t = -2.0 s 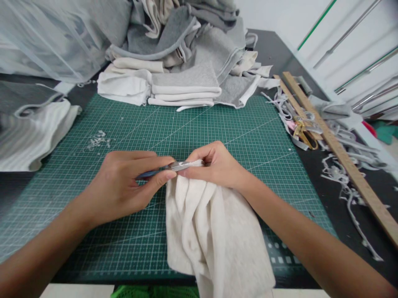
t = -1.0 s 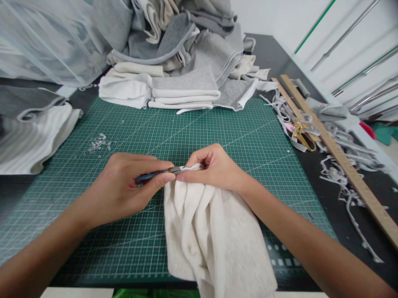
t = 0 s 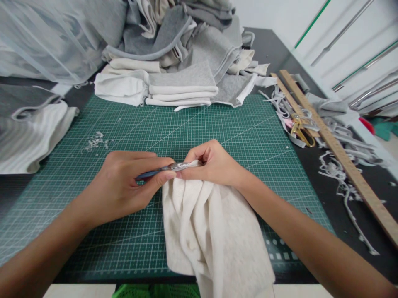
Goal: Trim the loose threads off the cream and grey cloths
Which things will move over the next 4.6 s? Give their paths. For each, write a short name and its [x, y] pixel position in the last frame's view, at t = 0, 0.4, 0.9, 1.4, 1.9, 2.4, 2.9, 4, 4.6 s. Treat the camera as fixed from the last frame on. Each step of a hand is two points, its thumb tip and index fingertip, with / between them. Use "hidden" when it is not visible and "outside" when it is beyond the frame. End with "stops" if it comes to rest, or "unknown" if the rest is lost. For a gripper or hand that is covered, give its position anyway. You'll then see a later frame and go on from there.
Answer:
blue-handled thread snips: [159, 171] [158, 170] [157, 169] [159, 170] [159, 170] [159, 170] [159, 169] [120, 140] [35, 134]
left hand: [170, 176]/[175, 167] [169, 175]/[175, 167] [166, 173]/[173, 166] [170, 174]/[176, 168] [169, 175]/[175, 168] [170, 174]/[176, 168] [170, 174]/[176, 168] [134, 142]/[138, 133] [44, 139]/[46, 125]
right hand: [175, 181]/[183, 175] [175, 182]/[181, 175] [180, 179]/[187, 180] stops

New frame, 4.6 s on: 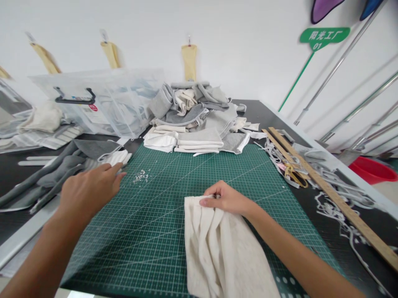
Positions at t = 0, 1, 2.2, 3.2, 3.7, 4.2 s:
blue-handled thread snips: [121, 171] [193, 190] [193, 197] stops
left hand: [125, 175]/[125, 166] [199, 195]/[205, 192] [199, 202]/[204, 196] stops
right hand: [200, 204]/[205, 210] [211, 202]/[209, 202] [212, 200]/[210, 201] [211, 200]/[212, 201] stops

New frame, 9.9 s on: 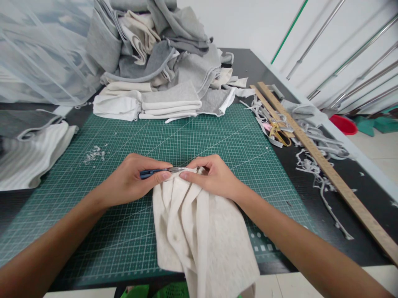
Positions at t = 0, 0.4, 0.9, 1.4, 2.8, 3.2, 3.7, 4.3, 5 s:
right hand: [180, 175]/[183, 177] [181, 175]/[183, 177] [180, 175]/[183, 177] [180, 176]/[184, 178] [180, 176]/[186, 180] [180, 176]/[182, 178] [181, 177]/[184, 181] [178, 179]/[186, 178] [179, 179]/[193, 176]

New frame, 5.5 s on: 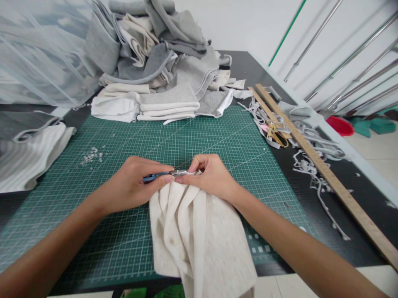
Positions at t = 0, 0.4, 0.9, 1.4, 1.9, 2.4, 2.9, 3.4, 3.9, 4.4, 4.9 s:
right hand: [176, 181]/[191, 177] [175, 181]/[191, 177] [175, 182]/[191, 178] [175, 182]/[191, 178] [177, 183]/[190, 165] stops

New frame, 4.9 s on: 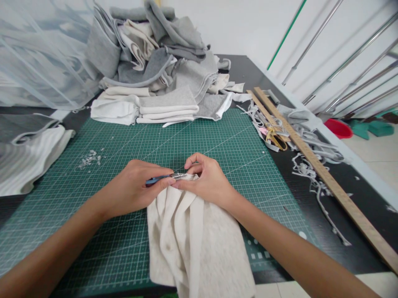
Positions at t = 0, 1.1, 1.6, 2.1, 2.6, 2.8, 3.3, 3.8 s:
left hand: [172, 181]/[174, 180] [172, 182]/[174, 179] [174, 185]/[176, 179] [174, 185]/[176, 178] [176, 185]/[177, 178] [178, 186]/[180, 177] [179, 186]/[180, 179] [179, 184]/[182, 182]
right hand: [173, 186]/[186, 170] [196, 178]/[190, 181] [195, 178]/[190, 180] [195, 179]/[191, 181] [194, 178]/[191, 181] [194, 179]/[191, 181] stops

